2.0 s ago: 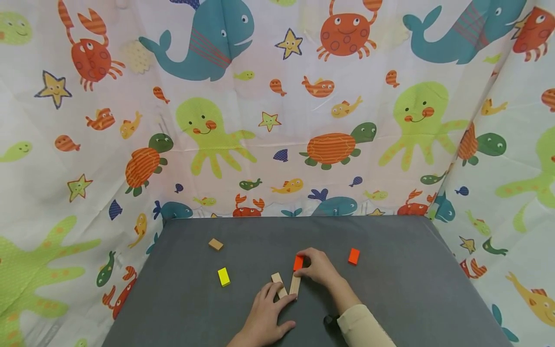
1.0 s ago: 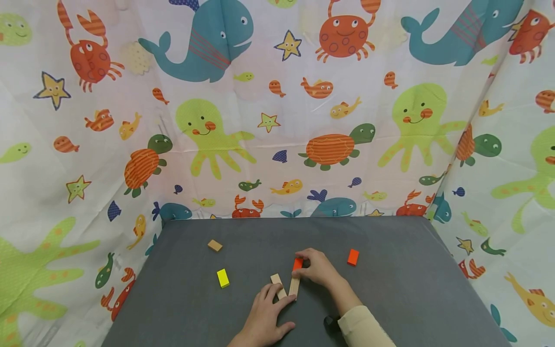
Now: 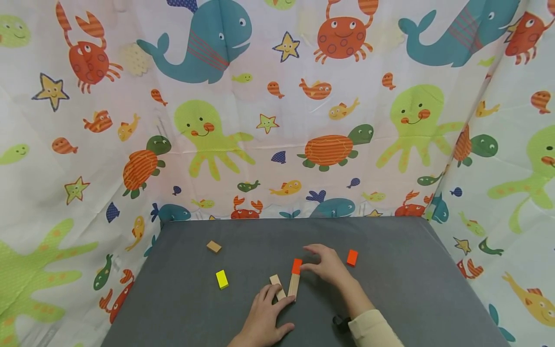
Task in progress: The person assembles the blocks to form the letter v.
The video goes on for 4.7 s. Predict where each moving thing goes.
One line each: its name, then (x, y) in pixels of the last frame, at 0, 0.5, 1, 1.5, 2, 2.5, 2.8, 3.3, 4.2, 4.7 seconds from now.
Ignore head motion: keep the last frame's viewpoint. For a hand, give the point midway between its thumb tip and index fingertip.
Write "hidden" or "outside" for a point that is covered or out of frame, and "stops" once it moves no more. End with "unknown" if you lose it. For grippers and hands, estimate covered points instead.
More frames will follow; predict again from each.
right hand: (304, 256) (312, 253) (319, 253) (328, 252) (339, 249) (351, 250) (358, 252) (364, 257) (358, 258) (354, 256)

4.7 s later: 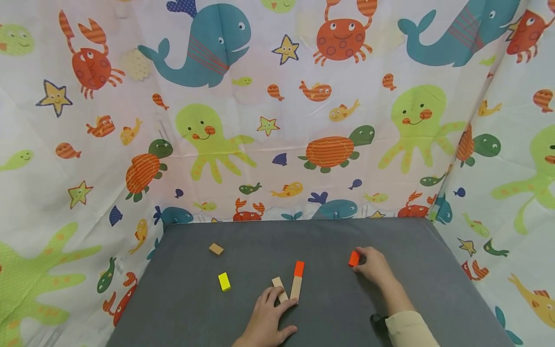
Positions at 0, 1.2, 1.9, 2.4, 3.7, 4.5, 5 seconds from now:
red-orange block: (354, 258) (339, 250) (324, 249) (317, 248) (303, 252) stops
right hand: (356, 258) (340, 249) (325, 247) (317, 247) (303, 250) stops

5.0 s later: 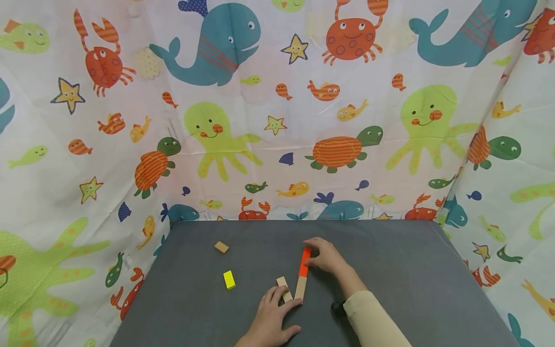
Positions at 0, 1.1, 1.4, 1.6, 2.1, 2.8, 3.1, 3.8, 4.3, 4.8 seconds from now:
left hand: (305, 311) (306, 312) (307, 309) (307, 305) (290, 286) (268, 275) (260, 276) (248, 276) (237, 278) (236, 282)
right hand: (305, 251) (306, 263) stops

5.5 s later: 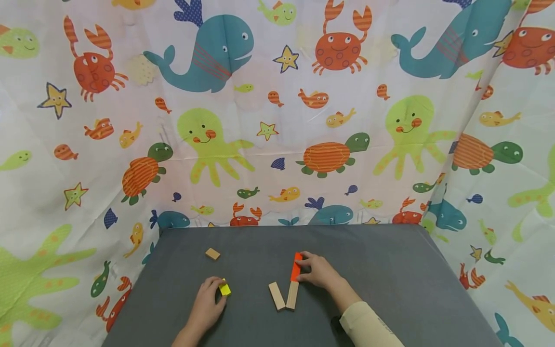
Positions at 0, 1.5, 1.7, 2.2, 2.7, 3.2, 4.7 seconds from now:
yellow block: (225, 287) (241, 278) (242, 278) (245, 276) (247, 276) (253, 272) (270, 273)
left hand: (231, 289) (245, 274) (246, 274) (249, 273) (251, 272) (257, 268) (274, 271)

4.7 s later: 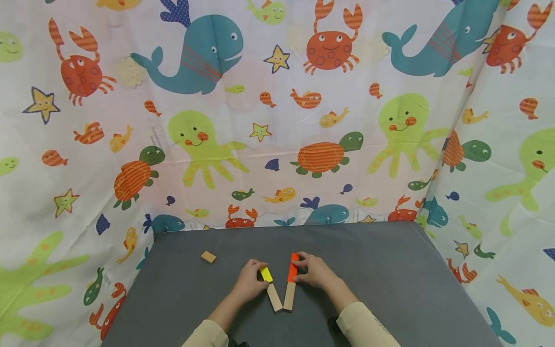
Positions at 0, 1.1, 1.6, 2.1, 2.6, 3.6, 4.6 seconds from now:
left hand: (271, 272) (271, 272) (263, 266) (254, 263) (245, 261) (221, 254) (213, 253)

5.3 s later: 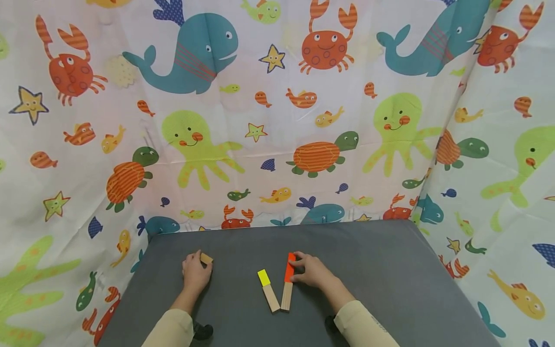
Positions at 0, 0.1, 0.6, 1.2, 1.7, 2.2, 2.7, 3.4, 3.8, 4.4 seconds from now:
short natural wood block: (206, 258) (206, 259) (212, 256) (222, 251) (234, 250) (243, 252) (249, 256) (257, 261) stops
left hand: (209, 256) (209, 257) (217, 253) (227, 248) (240, 248) (248, 249) (254, 252) (261, 259) stops

